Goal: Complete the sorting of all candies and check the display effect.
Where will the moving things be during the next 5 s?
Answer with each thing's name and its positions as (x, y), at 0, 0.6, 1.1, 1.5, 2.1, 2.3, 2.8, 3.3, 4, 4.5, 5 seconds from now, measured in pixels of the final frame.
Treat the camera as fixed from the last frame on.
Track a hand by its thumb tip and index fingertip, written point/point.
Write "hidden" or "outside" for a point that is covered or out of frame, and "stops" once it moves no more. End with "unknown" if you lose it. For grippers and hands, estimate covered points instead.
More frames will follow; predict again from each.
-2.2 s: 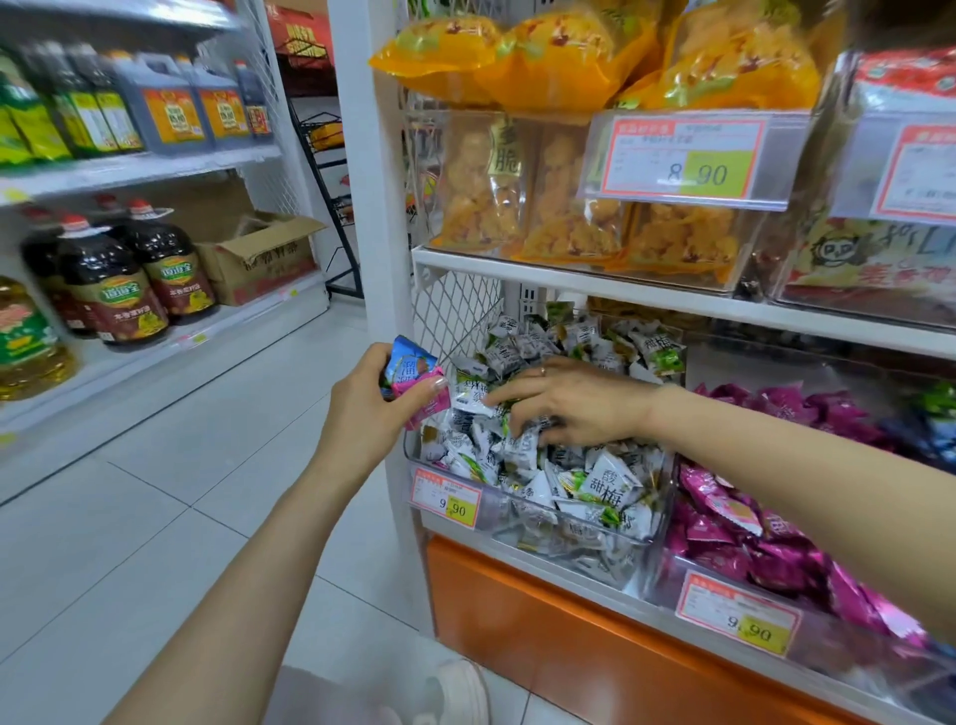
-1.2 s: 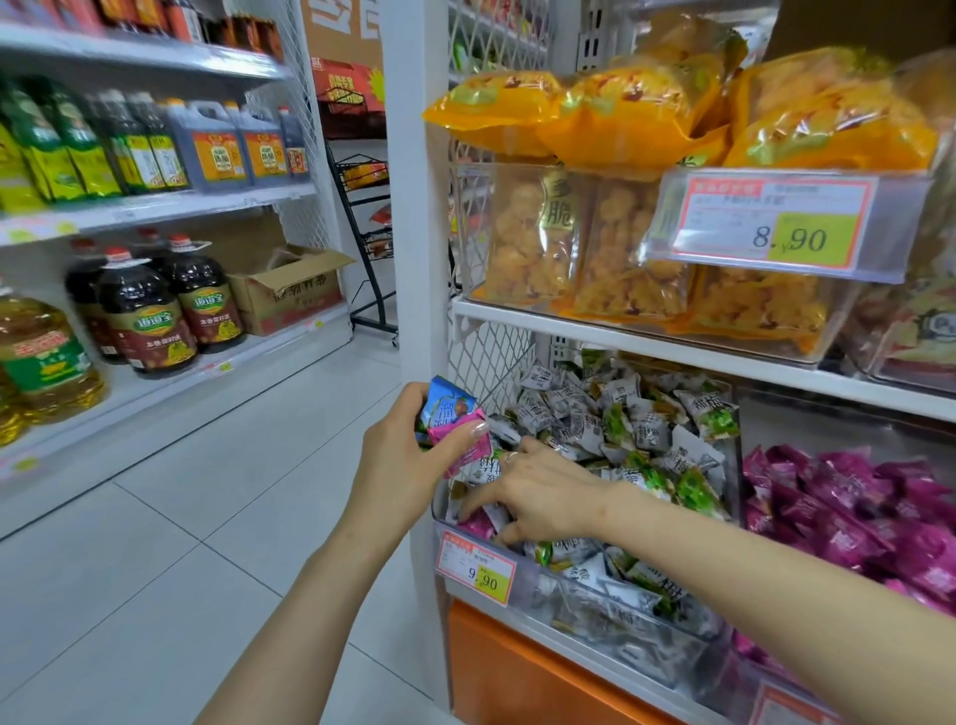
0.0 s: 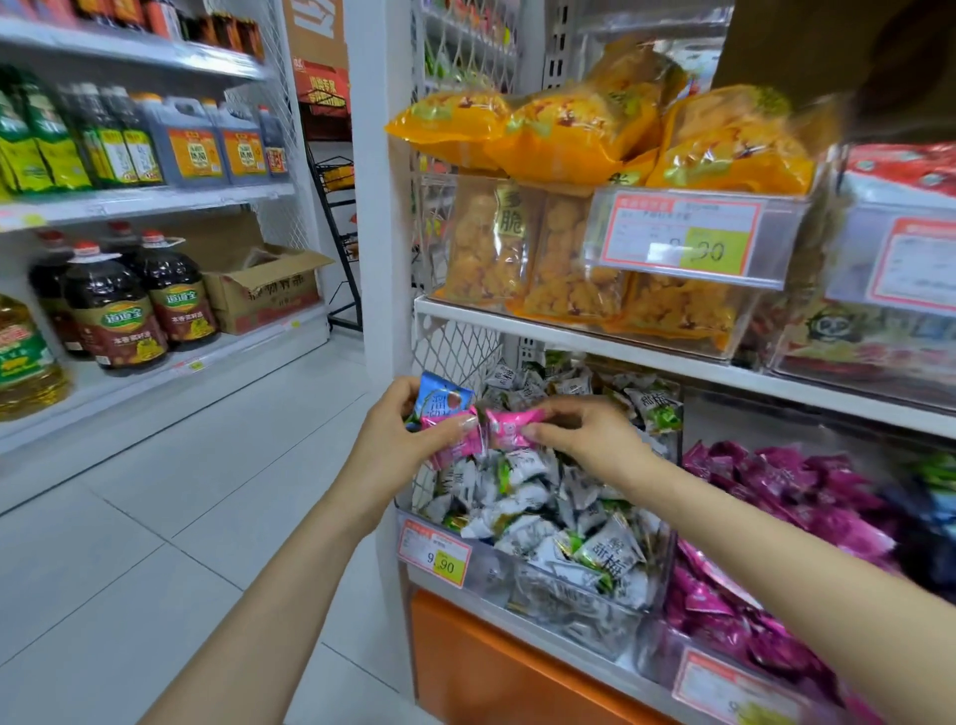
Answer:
blue and green candy packet: (442, 399) (607, 439) (698, 487) (875, 565) hidden hidden hidden hidden hidden hidden hidden
pink candy packet: (456, 438) (641, 476) hidden hidden hidden hidden hidden hidden hidden hidden hidden
pink candy packet: (512, 428) (688, 458) (809, 532) hidden hidden hidden hidden hidden hidden hidden hidden
left hand: (469, 415)/(453, 391) (665, 462)/(628, 424) (707, 465)/(712, 482) (870, 540)/(878, 538) (707, 480)/(729, 482) (665, 476)/(676, 469) (656, 493)/(668, 427) (623, 483)/(616, 445) (560, 475)/(552, 445) (530, 455)/(525, 444) (523, 453)/(496, 422)
right hand: (519, 427)/(523, 437) (674, 515)/(670, 433) (783, 553)/(800, 510) (875, 567)/(895, 545) outside (950, 547)/(926, 519) (716, 523)/(697, 501) (693, 498)/(674, 483) (550, 402)/(536, 382) (603, 423)/(592, 425) (525, 439)/(507, 387)

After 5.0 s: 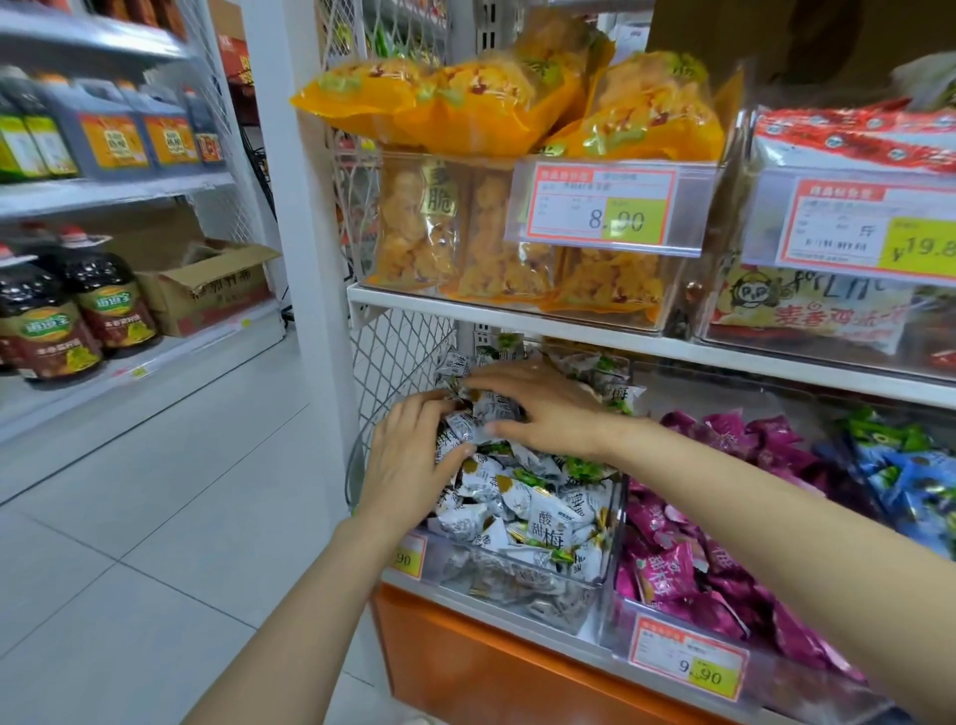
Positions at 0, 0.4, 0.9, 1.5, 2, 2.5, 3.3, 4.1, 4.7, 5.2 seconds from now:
left hand: (477, 439)/(450, 410) (471, 432)/(441, 400) (459, 431)/(444, 403) (449, 434)/(437, 424) (456, 434)/(433, 421) (445, 379)/(443, 378) (426, 378)/(437, 390) (401, 372)/(440, 389) (372, 429)/(387, 449) (436, 502)/(422, 439)
right hand: (477, 425)/(458, 374) (486, 428)/(468, 404) (482, 453)/(491, 423) (505, 445)/(488, 418) (498, 438)/(489, 396) (428, 482)/(415, 430) (455, 456)/(442, 420) (387, 537)/(401, 515) (382, 507)/(408, 517) (475, 409)/(482, 387)

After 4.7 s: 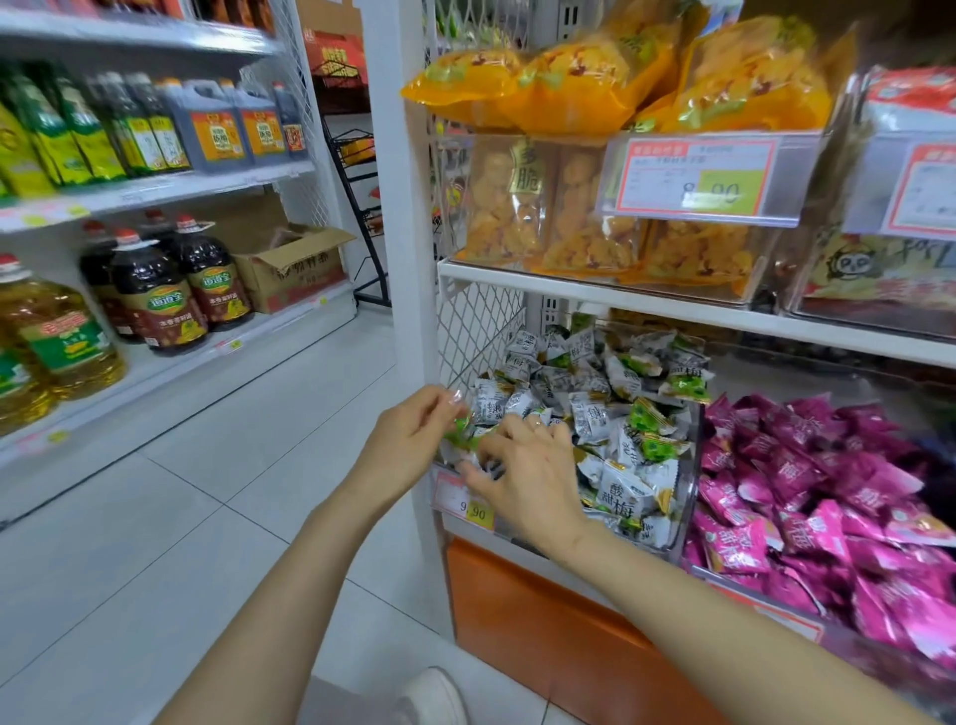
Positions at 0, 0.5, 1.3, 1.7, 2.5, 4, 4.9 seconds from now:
left hand: (457, 392)/(467, 412) (509, 464)/(496, 407) (646, 421)/(640, 363) (696, 399)/(707, 353) (605, 365)/(604, 338) (619, 365)/(600, 366) (616, 371)/(594, 367)
right hand: (462, 463)/(483, 476) (548, 381)/(554, 361) (723, 428)/(726, 382) (685, 426)/(667, 407) (702, 408)/(689, 391) (711, 419)/(697, 391) (710, 415)/(695, 391)

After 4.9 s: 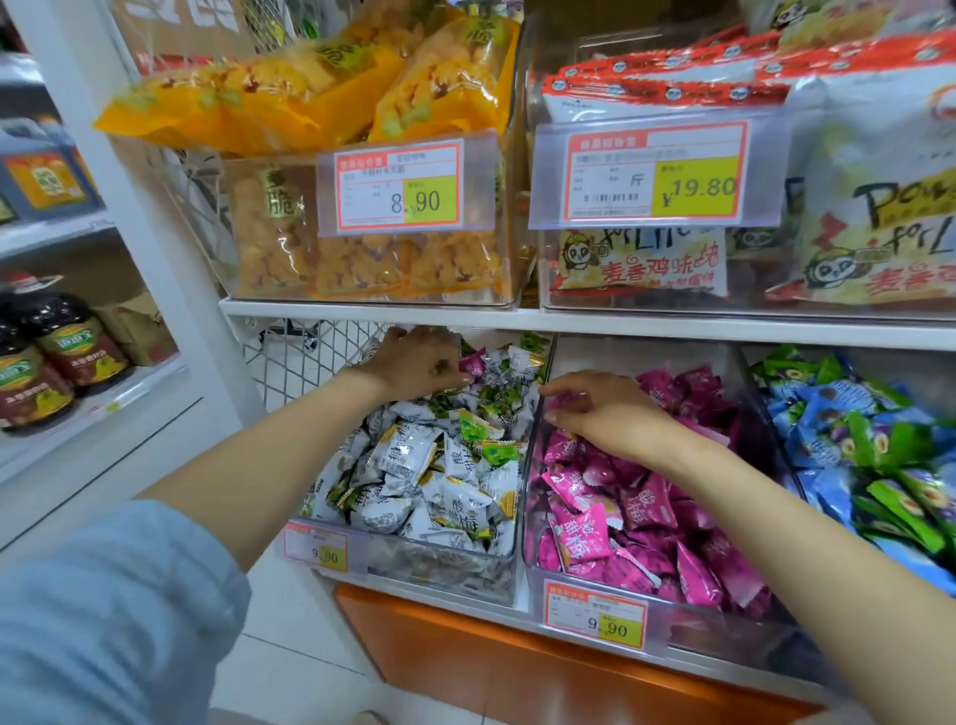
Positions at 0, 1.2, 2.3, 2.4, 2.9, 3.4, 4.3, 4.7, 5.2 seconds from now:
pink candy packet: (472, 363) (528, 348) hidden hidden hidden hidden hidden hidden hidden
left hand: (469, 376)/(451, 375) (513, 341)/(510, 331) (470, 360)/(469, 337) (472, 359)/(471, 337) (431, 347)/(458, 365) (520, 409)/(540, 366) (456, 381)/(509, 394) (449, 361)/(496, 364) (514, 414)/(507, 408)
right hand: (542, 409)/(531, 386) (527, 369)/(537, 336) (585, 362)/(569, 352) (584, 363)/(568, 353) (580, 365)/(563, 365) (568, 380)/(553, 371) (583, 384)/(554, 379) (580, 383)/(552, 380) (576, 395)/(550, 392)

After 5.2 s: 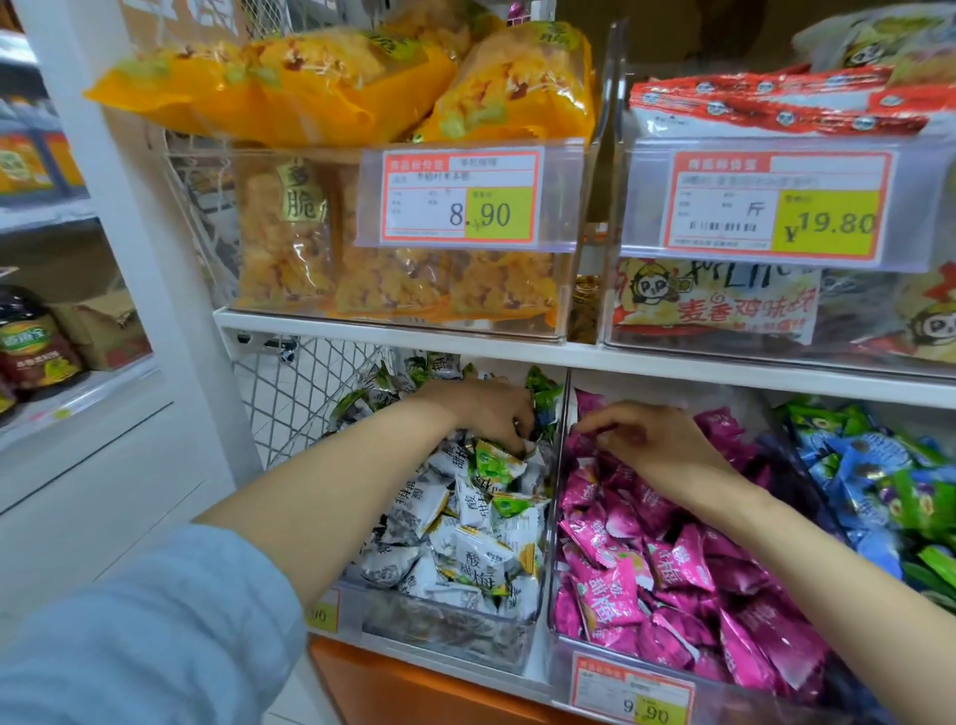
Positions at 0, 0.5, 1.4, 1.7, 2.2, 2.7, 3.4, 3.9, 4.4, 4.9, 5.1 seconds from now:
blue and green candy packet: hidden hidden (545, 410) (545, 410) (545, 410) (545, 410) (525, 406) (543, 384) (598, 404) (616, 416) (619, 417)
left hand: (525, 450)/(515, 443) (485, 410)/(479, 403) (518, 432)/(525, 415) (494, 408)/(501, 399) (484, 381)/(491, 358) (496, 389)/(544, 376) (498, 403)/(494, 368) (499, 402)/(497, 387) (502, 409)/(530, 408) (504, 412)/(533, 412) (519, 420)/(528, 410)
right hand: (600, 435)/(573, 431) (599, 429)/(575, 427) (616, 421)/(593, 419) (595, 425)/(576, 424) (599, 425)/(577, 425) (585, 392)/(567, 392) (508, 387)/(507, 377) (513, 383)/(538, 368) (605, 375)/(609, 385) (614, 398)/(638, 392) (615, 399)/(637, 396)

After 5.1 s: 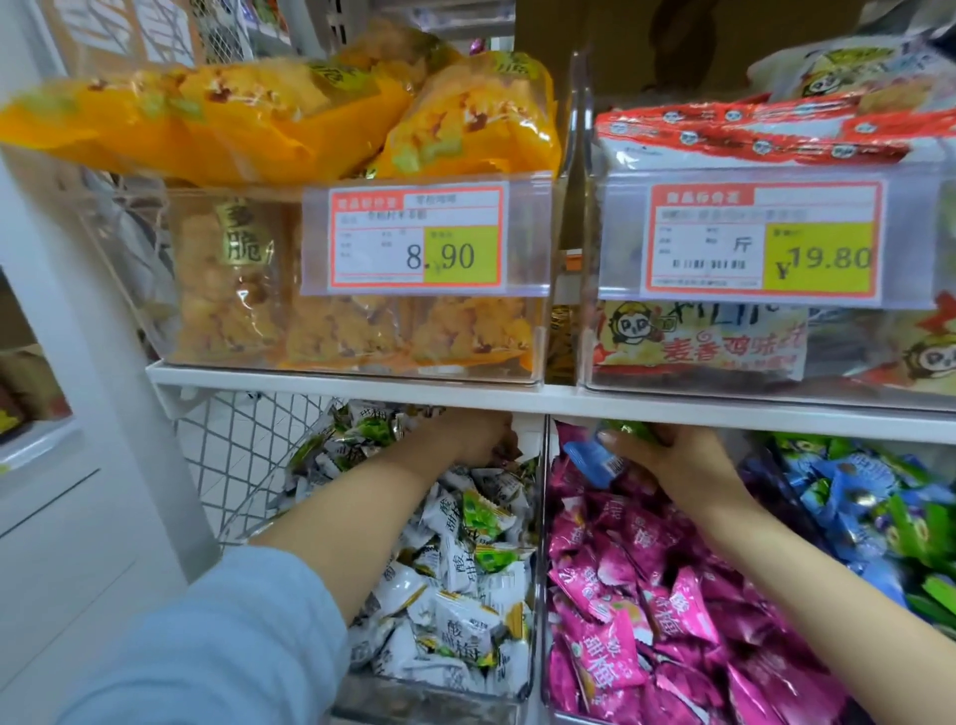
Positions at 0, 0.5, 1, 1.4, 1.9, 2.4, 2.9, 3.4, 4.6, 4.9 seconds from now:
blue and green candy packet: (603, 453) (576, 453) (557, 459) (603, 458) (598, 460) (598, 465) (610, 467) (614, 468) (609, 472) (609, 474)
pink candy packet: (505, 447) (503, 423) (528, 419) hidden hidden hidden hidden hidden hidden hidden
left hand: (500, 456)/(508, 444) (500, 401)/(500, 388) (539, 432)/(543, 428) (523, 460)/(523, 433) (508, 458)/(520, 453) (488, 360)/(476, 370) (525, 500)/(540, 480) (516, 440)/(520, 440) (508, 515)/(520, 509) (485, 529)/(520, 503)
right hand: (598, 433)/(620, 429) (570, 445)/(577, 420) (555, 457)/(555, 432) (594, 449)/(600, 414) (592, 448)/(599, 408) (591, 453)/(595, 424) (600, 453)/(607, 422) (604, 450)/(606, 422) (599, 454)/(602, 431) (602, 460)/(605, 445)

